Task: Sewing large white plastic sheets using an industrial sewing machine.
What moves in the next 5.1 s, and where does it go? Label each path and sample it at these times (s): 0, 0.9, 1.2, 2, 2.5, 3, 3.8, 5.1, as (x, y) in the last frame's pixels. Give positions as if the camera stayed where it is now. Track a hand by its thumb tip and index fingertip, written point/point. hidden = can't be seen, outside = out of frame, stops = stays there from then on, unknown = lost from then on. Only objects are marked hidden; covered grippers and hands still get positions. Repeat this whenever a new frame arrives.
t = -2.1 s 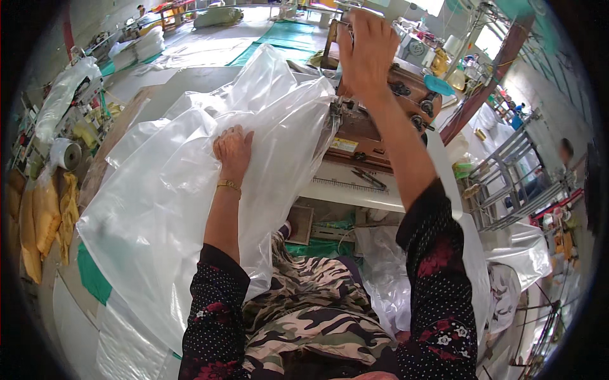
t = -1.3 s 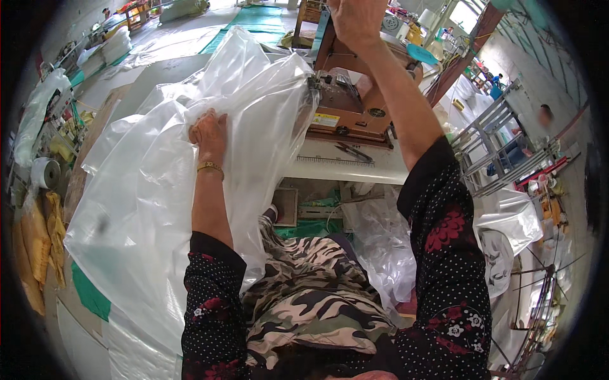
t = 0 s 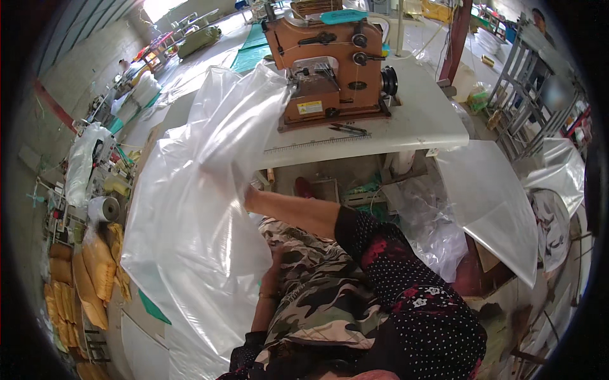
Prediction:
large translucent white plastic sheet: (205, 195) (141, 158) (140, 162) (176, 206) (197, 216) (225, 194) (237, 189) (226, 191)
left hand: (283, 260)/(280, 252) (86, 199)/(78, 191) (74, 185)/(61, 179) (131, 238)/(124, 251) (232, 259)/(222, 258) (298, 206)/(289, 185) (207, 202)/(212, 196) (180, 158)/(169, 158)
right hand: (218, 179)/(205, 172) (226, 165)/(201, 153) (225, 178)/(226, 174) (297, 91)/(302, 87) (300, 84)/(303, 81) (301, 174)/(314, 176) (285, 158)/(284, 157) (280, 154)/(282, 159)

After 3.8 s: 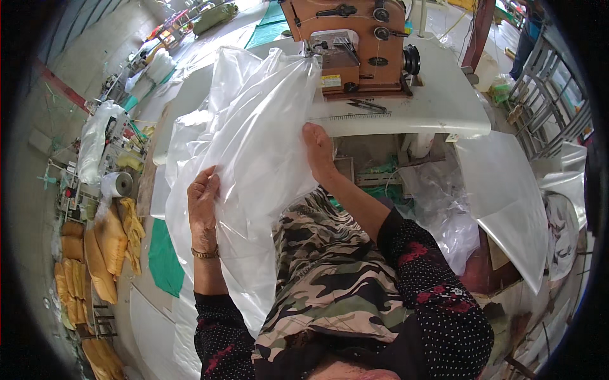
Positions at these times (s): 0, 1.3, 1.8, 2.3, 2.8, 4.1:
large translucent white plastic sheet: (247, 161) (236, 164) (231, 172) (236, 153) (240, 156) (232, 140)
left hand: (216, 175)/(221, 169) (189, 130)/(178, 130) (260, 120)/(254, 108) (295, 122)/(295, 116) (307, 121)/(304, 121) (319, 78)/(309, 66)
right hand: (299, 131)/(298, 130) (294, 126)/(296, 133) (289, 140)/(284, 146) (329, 140)/(331, 142) (304, 155)/(306, 159) (310, 108)/(308, 100)

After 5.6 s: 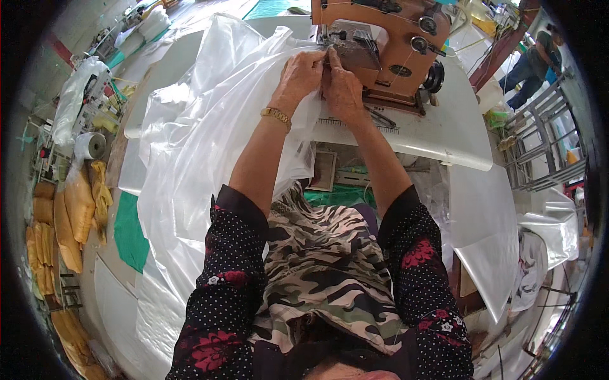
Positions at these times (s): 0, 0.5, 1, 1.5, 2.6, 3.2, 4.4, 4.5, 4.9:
large translucent white plastic sheet: (214, 142) (210, 147) (216, 155) (212, 156) (229, 129) (217, 138) (222, 155) (216, 161) (217, 161)
left hand: (320, 58)/(326, 57) (323, 58)/(323, 53) (321, 64)/(319, 56) (324, 67)/(317, 57) (323, 71)/(322, 68) (325, 72)/(323, 70) (254, 225)/(239, 212) (249, 220)/(233, 209) (259, 202)/(256, 196)
right hand: (325, 75)/(336, 50) (332, 72)/(331, 46) (331, 67)/(326, 46) (335, 72)/(329, 48) outside (348, 106)/(348, 100) (297, 178)/(295, 171) (294, 179)/(293, 172) (294, 181)/(299, 180)

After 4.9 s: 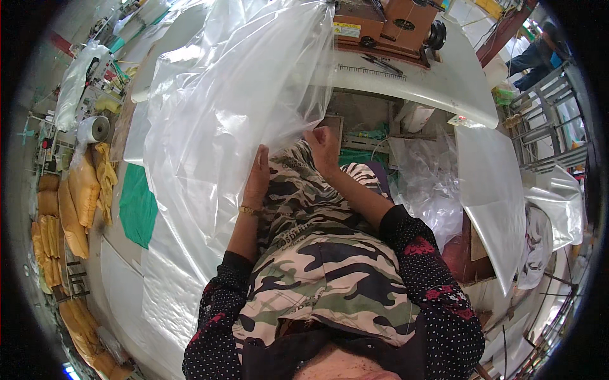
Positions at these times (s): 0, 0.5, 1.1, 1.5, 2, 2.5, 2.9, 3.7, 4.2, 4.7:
large translucent white plastic sheet: (228, 114) (219, 117) (230, 133) (228, 132) (218, 105) (223, 115) (223, 132) (220, 127) (214, 126) (212, 113)
left hand: (269, 153)/(266, 149) (251, 148)/(245, 144) (301, 160)/(299, 157) (299, 162)/(300, 160) (258, 142)/(261, 137) (283, 163)/(284, 157) (276, 166)/(275, 145) (285, 142)/(285, 123) (284, 132)/(285, 113) (275, 118)/(278, 107)
right hand: (305, 133)/(310, 134) (291, 136)/(290, 140) (312, 177)/(318, 172) (299, 194)/(302, 188) (247, 120)/(245, 109) (282, 128)/(279, 124) (304, 111)/(300, 103) (299, 128)/(297, 119) (295, 98)/(301, 86) (305, 65)/(315, 54)

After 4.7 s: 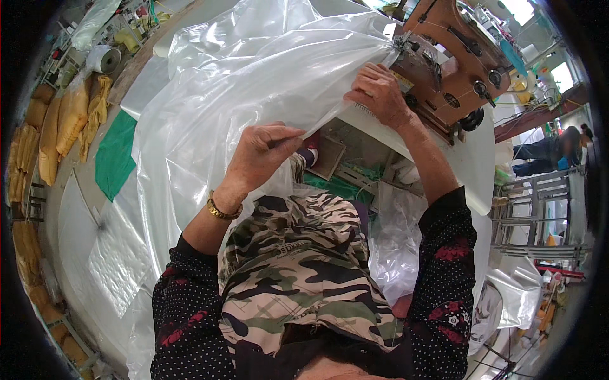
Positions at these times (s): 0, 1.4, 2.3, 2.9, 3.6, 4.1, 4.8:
large translucent white plastic sheet: (233, 109) (265, 99) (300, 83) (276, 76) (226, 105) (216, 99) (230, 117)
left hand: (298, 144)/(305, 133) (326, 179)/(338, 170) (350, 137)/(360, 127) (374, 86)/(380, 74) (153, 123)/(112, 122) (260, 126)/(252, 107) (268, 189)/(267, 189)
right hand: (346, 98)/(359, 91) (383, 85)/(383, 68) (378, 82)/(383, 64) (374, 78)/(383, 59) (307, 155)/(317, 147) (282, 149)/(287, 131) (329, 185)/(332, 185)

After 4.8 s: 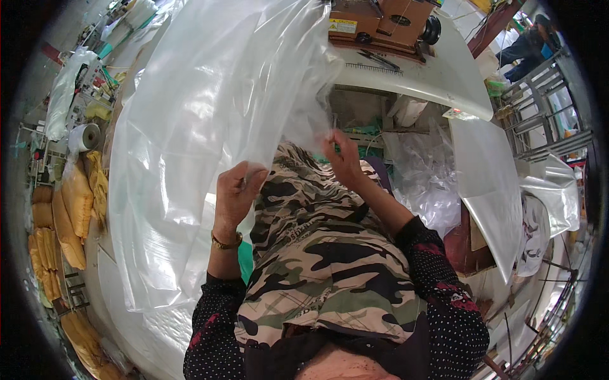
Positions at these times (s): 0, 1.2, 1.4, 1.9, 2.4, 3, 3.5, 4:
large translucent white plastic sheet: (205, 123) (203, 178) (201, 183) (207, 183) (195, 142) (209, 140) (215, 149) (229, 164)
left hand: (263, 171)/(263, 172) (268, 194)/(271, 190) (270, 195)/(270, 185) (266, 189)/(275, 194) (188, 157)/(186, 161) (273, 204)/(274, 201) (293, 193)/(295, 188) (301, 187)/(301, 192)
right hand: (322, 146)/(325, 146) (279, 197)/(277, 191) (275, 196)/(275, 191) (276, 205)/(271, 196) (286, 82)/(290, 65) (239, 161)/(236, 147) (264, 178)/(258, 172) (318, 165)/(307, 161)

